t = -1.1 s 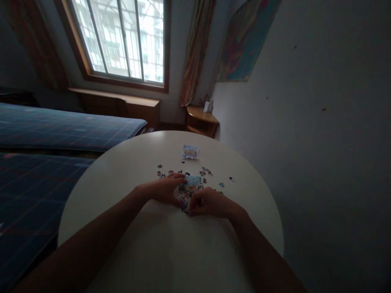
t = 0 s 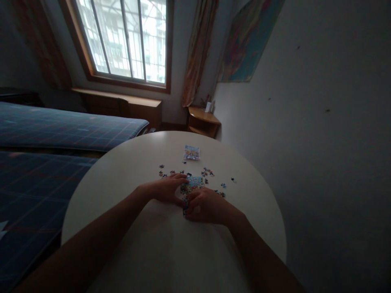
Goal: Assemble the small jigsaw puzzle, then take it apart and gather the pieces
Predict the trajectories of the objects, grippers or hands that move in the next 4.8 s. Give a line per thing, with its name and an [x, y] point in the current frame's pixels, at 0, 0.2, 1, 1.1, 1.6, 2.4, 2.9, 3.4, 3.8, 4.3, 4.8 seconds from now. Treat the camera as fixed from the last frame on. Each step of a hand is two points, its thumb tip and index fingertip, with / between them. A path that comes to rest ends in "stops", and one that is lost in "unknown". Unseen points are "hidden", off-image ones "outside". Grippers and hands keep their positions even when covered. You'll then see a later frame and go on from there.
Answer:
left hand: [183, 207]/[189, 183] [183, 206]/[189, 183] [186, 195]/[189, 184] [186, 193]/[189, 184] [185, 200]/[190, 186] [182, 204]/[189, 184] [167, 181]/[171, 173] [165, 179]/[167, 174] [166, 179]/[168, 174] [180, 207]/[186, 180] [181, 209]/[186, 181]
right hand: [188, 216]/[188, 218] [188, 217]/[186, 216] [191, 209]/[186, 207] [201, 192]/[198, 191] [222, 184]/[220, 183] [209, 181]/[205, 178] [210, 178]/[206, 172] [211, 178]/[207, 174] [210, 180]/[208, 177] [211, 182]/[207, 182] [210, 183]/[211, 182]

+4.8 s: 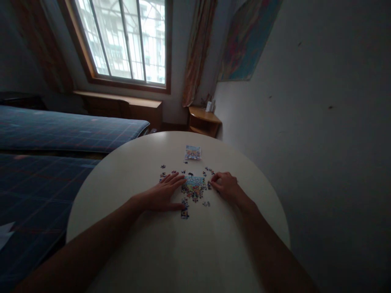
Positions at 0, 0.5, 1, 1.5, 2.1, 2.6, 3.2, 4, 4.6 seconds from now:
multicolored puzzle piece: [210, 182] [186, 193] stops
left hand: [183, 209]/[188, 181] [183, 209]/[187, 181] [183, 207]/[187, 181] [183, 205]/[187, 181] [184, 200]/[186, 181] [183, 198]/[186, 180] [184, 199]/[186, 181] [183, 199]/[187, 182] [184, 207]/[188, 183]
right hand: [212, 182]/[213, 182] [188, 194]/[186, 194] [187, 194]/[184, 194] [187, 193]/[184, 194] [190, 193]/[186, 193] [188, 193]/[183, 192] [187, 195]/[184, 195] [192, 200]/[183, 198] [191, 204]/[184, 197]

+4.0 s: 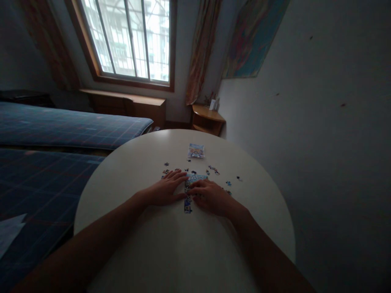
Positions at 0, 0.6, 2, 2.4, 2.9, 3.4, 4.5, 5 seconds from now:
light blue puzzle piece: hidden hidden [166, 173] [175, 175] [191, 182] [192, 182] [194, 177] [193, 176]
left hand: [186, 196]/[190, 179] [187, 204]/[192, 180] [163, 177]/[163, 177] [175, 178]/[174, 179] [192, 183]/[186, 186] [194, 184]/[190, 186] [191, 179]/[191, 177] [190, 180]/[191, 177]
right hand: [195, 197]/[186, 195] [195, 202]/[187, 194] [201, 190]/[197, 186] [199, 190]/[195, 186] [193, 188]/[190, 178] [194, 184]/[194, 182] [194, 180]/[196, 177] [194, 181]/[196, 178]

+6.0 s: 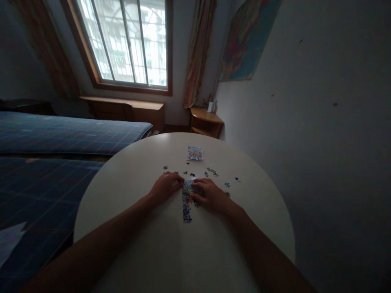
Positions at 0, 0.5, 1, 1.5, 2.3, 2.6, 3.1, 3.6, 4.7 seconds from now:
left hand: [182, 184]/[184, 182] [182, 185]/[185, 183] [179, 182]/[183, 180] [189, 203]/[191, 182] [187, 205]/[194, 185] [187, 209]/[197, 190] stops
right hand: [193, 196]/[190, 185] [192, 196]/[190, 185] [186, 199]/[185, 184] [206, 184]/[202, 179] [205, 192]/[203, 186] [211, 201]/[212, 196] [214, 189]/[213, 186] [214, 190]/[209, 187] [201, 180]/[197, 176]

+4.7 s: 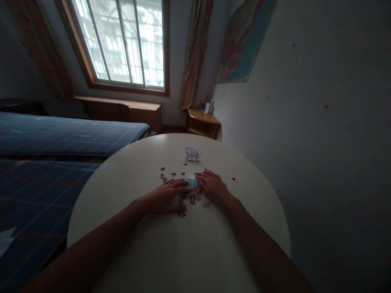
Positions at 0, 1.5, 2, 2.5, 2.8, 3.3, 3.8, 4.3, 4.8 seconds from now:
pale lavender puzzle piece: [206, 205] [206, 205] [206, 205] [206, 205] [206, 205] [206, 205] [204, 209] [202, 213] [203, 214]
dark green puzzle piece: [225, 195] [225, 195] [225, 195] [225, 195] [225, 195] [223, 195] [218, 198] [206, 203] [203, 204]
left hand: [184, 209]/[193, 190] [171, 179]/[173, 178] [173, 181]/[176, 178] [170, 180]/[173, 177] [162, 175]/[165, 171] [194, 212]/[203, 199] [198, 232]/[207, 221] [197, 228]/[200, 227] [198, 227]/[200, 227]
right hand: [199, 181]/[194, 177] [210, 181]/[205, 180] [218, 185]/[216, 185] [229, 188]/[229, 188] [228, 189]/[228, 189] [226, 199]/[225, 197] [220, 203]/[219, 199] [210, 207]/[207, 203] [207, 203]/[201, 204]

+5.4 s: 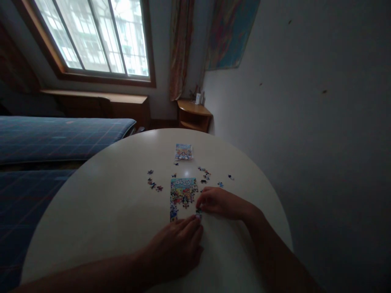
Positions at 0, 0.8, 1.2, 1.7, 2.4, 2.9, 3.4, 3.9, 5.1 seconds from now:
partly assembled jigsaw puzzle: [183, 193] [183, 193] [183, 193] [183, 193] [183, 193] [183, 193] [183, 193] [183, 193] [184, 176]
pale lavender puzzle piece: [199, 217] [199, 219] [198, 219] [199, 219] [198, 220] [198, 221] [201, 223] [211, 243] [209, 241]
left hand: [201, 245]/[203, 233] [203, 248]/[205, 234] [209, 252]/[205, 233] [204, 245]/[203, 235] [203, 246]/[203, 233] [201, 244]/[203, 233] [204, 249]/[203, 238] [211, 256]/[207, 258] [193, 210]/[195, 192]
right hand: [203, 208]/[197, 210] [203, 215]/[198, 210] [202, 216]/[199, 211] [200, 217]/[197, 213] [200, 218]/[198, 216] [201, 218]/[198, 216] [206, 192]/[204, 191] [211, 177]/[208, 175] [205, 182]/[205, 178]

